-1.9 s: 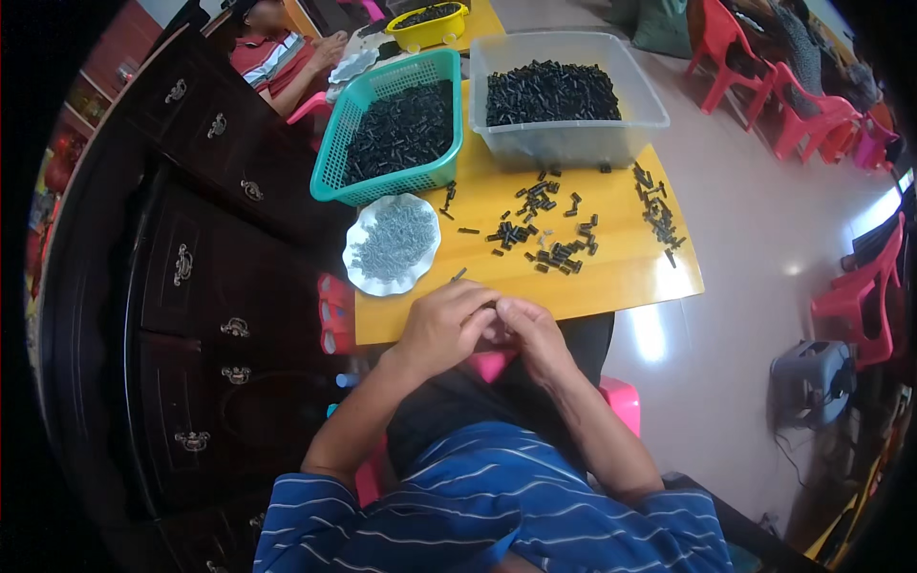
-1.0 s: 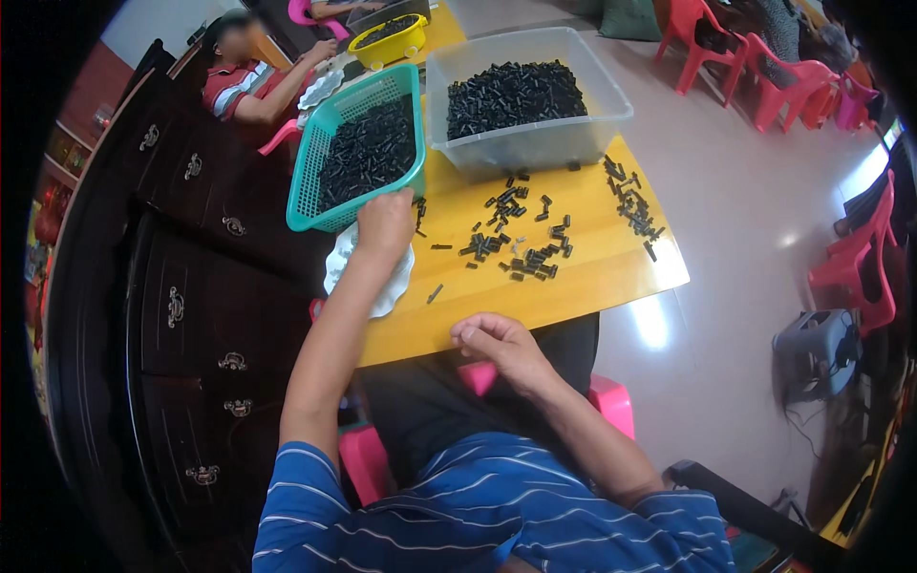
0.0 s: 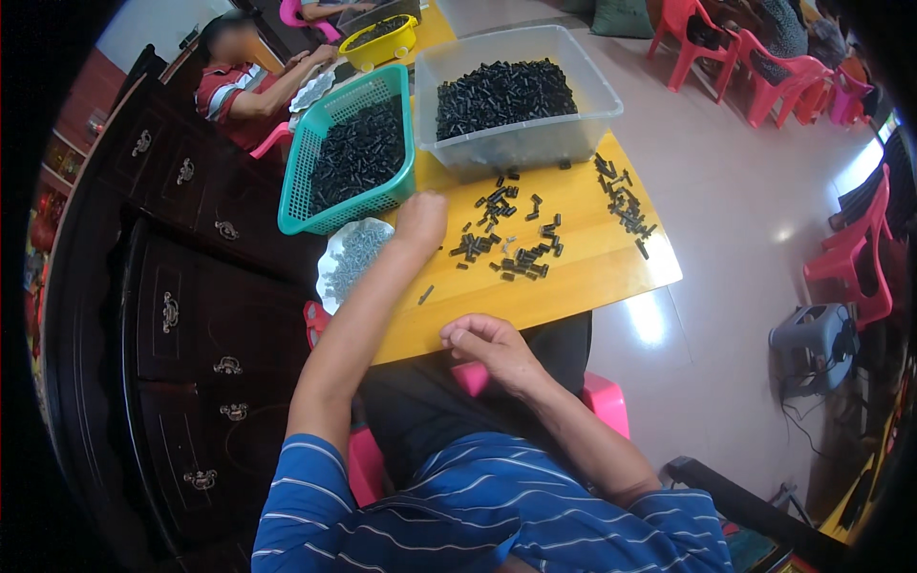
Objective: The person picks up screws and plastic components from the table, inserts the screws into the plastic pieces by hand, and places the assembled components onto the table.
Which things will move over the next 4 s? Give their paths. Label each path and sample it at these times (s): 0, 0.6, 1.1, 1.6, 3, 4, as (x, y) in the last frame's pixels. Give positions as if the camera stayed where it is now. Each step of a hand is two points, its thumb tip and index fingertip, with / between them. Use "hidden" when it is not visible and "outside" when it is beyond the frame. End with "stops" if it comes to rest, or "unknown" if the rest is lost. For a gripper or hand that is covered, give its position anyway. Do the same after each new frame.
left hand: (432, 207)/(435, 207) (460, 219)/(469, 207) (448, 227)/(454, 202) (463, 284)/(471, 259) (487, 237)/(487, 231) (489, 217)/(483, 218)
right hand: (454, 331)/(444, 334) (452, 331)/(442, 334) (463, 319)/(454, 320) (492, 295)/(487, 297) (467, 313)/(465, 318) (461, 320)/(457, 318)

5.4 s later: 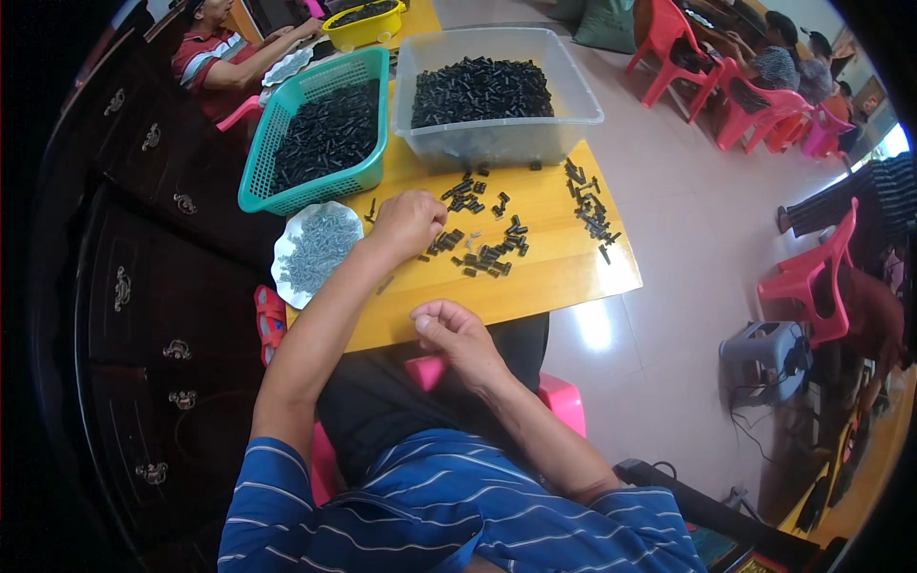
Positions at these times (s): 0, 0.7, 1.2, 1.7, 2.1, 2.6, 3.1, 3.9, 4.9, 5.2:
black plastic sleeve: hidden hidden hidden (401, 316) (392, 315) (393, 343) (406, 347) (409, 323) (425, 318) (411, 326)
left hand: (438, 223)/(437, 220) (415, 247)/(414, 248) (391, 311)/(390, 309) (386, 311)/(386, 307) (383, 311)/(385, 308) (390, 339)/(387, 331) (392, 299)/(390, 286) (412, 268)/(413, 262) (404, 322)/(401, 311) (402, 328)/(396, 308)
right hand: (419, 316)/(415, 313) (428, 306)/(415, 289) (418, 312)/(413, 303) (411, 317)/(405, 311) (403, 317)/(403, 312) (404, 335)/(396, 338) (417, 341)/(409, 337) (420, 316)/(413, 317) stops

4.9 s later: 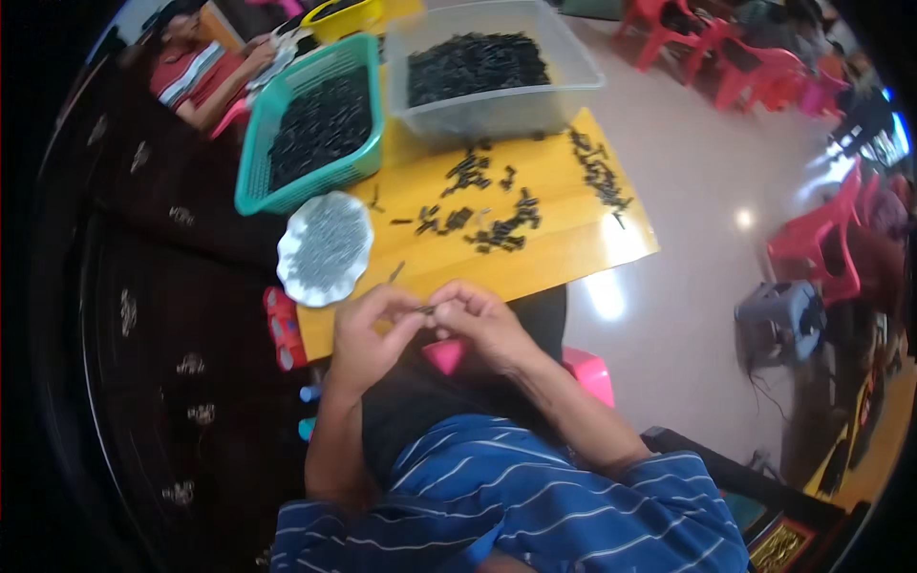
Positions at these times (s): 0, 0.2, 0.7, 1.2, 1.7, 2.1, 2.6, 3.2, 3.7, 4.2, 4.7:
black plastic sleeve: (430, 309) (417, 320) (419, 325) (413, 324) (420, 310) (424, 307) (435, 313) hidden hidden hidden hidden
left hand: (409, 317)/(404, 306) (408, 323)/(398, 304) (405, 329)/(413, 313) (404, 327)/(417, 294) (421, 319)/(416, 287) (429, 311)/(419, 295) (434, 320)/(427, 294) (303, 187)/(297, 160) (463, 267)/(466, 251) (431, 280)/(430, 272) (431, 287)/(434, 276)
right hand: (433, 311)/(425, 307) (429, 313)/(420, 311) (427, 316)/(421, 316) (424, 319)/(417, 321) (432, 308)/(421, 306) (440, 295)/(425, 301) (439, 300)/(429, 309) (433, 298)/(423, 302) (423, 342)/(421, 354) (425, 314)/(422, 324) (446, 284)/(443, 286)

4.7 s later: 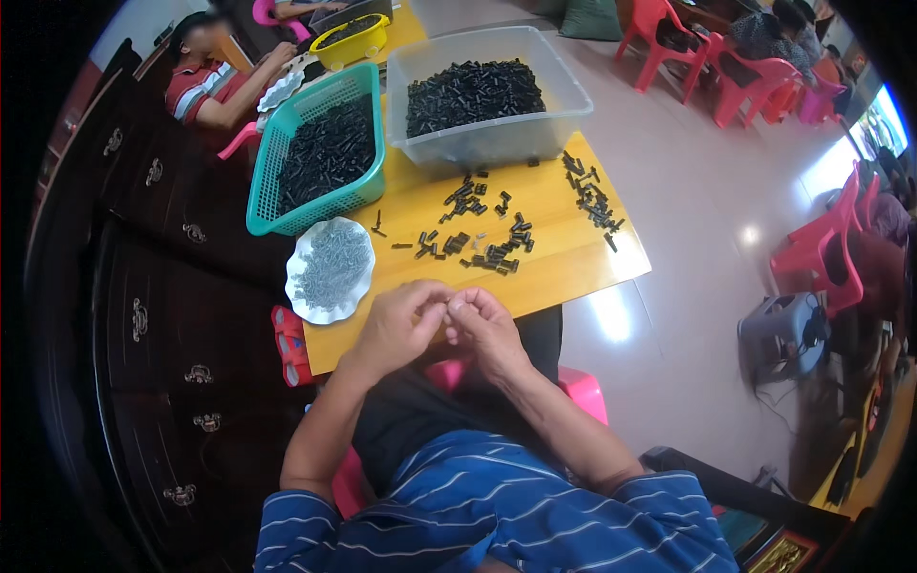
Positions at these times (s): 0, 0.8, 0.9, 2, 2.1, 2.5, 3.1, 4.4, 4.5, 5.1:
black plastic sleeve: hidden hidden hidden (446, 309) (443, 314) (436, 317) (430, 334) (437, 319) (438, 316) (435, 323)
thin black plastic pin: hidden hidden hidden hidden hidden hidden hidden (418, 307) (422, 310) (427, 323)
left hand: (440, 301)/(443, 291) (501, 215)/(498, 213) (498, 215)/(494, 214) (423, 306)/(424, 300) (423, 308)/(422, 299) (422, 313)/(419, 298) (427, 318)/(430, 304) (413, 309)/(415, 295) (415, 314)/(417, 298) (418, 322)/(420, 314)
right hand: (455, 299)/(452, 302) (442, 308)/(435, 308) (439, 308)/(433, 309) (454, 310)/(447, 304) (451, 312)/(447, 306) (443, 318)/(442, 311) (439, 329)/(433, 326) (447, 316)/(443, 314) (448, 315)/(444, 312) (442, 322)/(442, 318)

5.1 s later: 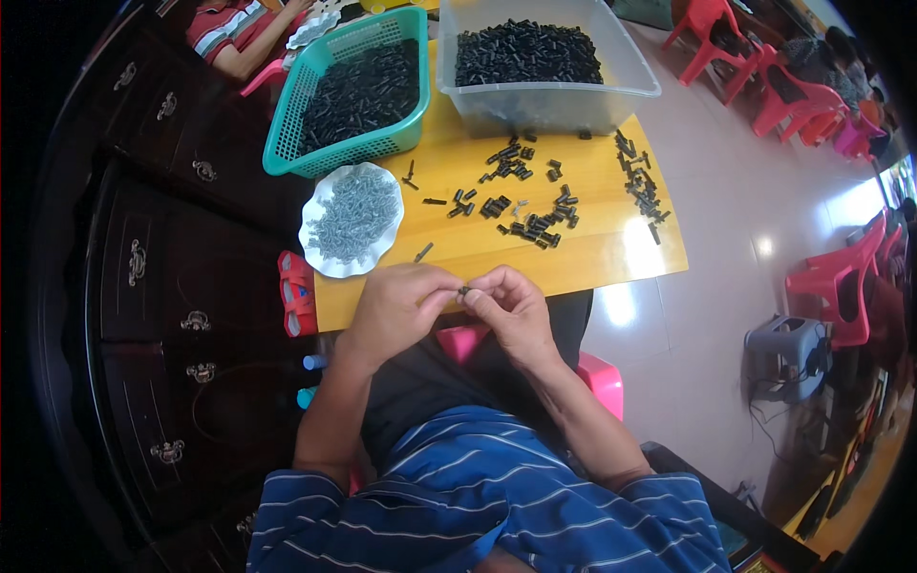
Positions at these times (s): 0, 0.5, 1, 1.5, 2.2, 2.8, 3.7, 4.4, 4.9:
black plastic sleeve: hidden hidden hidden hidden hidden hidden (472, 239) (470, 283) (468, 289)
left hand: (446, 287)/(451, 280) (464, 291)/(469, 249) (472, 291)/(468, 269) (472, 300)/(477, 273) (382, 227)/(384, 216) (497, 245)/(502, 229) (468, 245)/(467, 237) (480, 235)/(482, 226) (509, 214)/(515, 207)
right hand: (472, 291)/(472, 286) (476, 285)/(468, 278) (487, 275)/(466, 280) (480, 283)/(467, 287) (454, 305)/(456, 290) (440, 343)/(446, 345) (454, 306)/(454, 309) (485, 274)/(481, 275) (478, 280)/(471, 280)

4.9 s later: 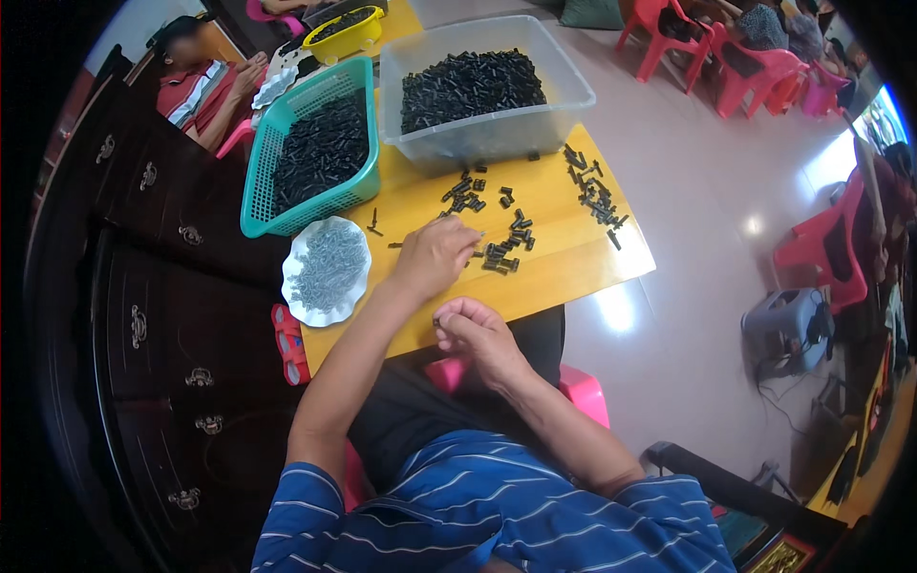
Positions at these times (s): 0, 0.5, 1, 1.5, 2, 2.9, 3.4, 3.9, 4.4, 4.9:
left hand: (470, 245)/(474, 238) (476, 248)/(481, 242) (479, 248)/(479, 245) (436, 279)/(436, 275) (423, 312)/(423, 306) (421, 285)/(423, 268) (461, 264)/(469, 251) (434, 285)/(441, 275) (415, 300)/(415, 291) (425, 314)/(424, 303)

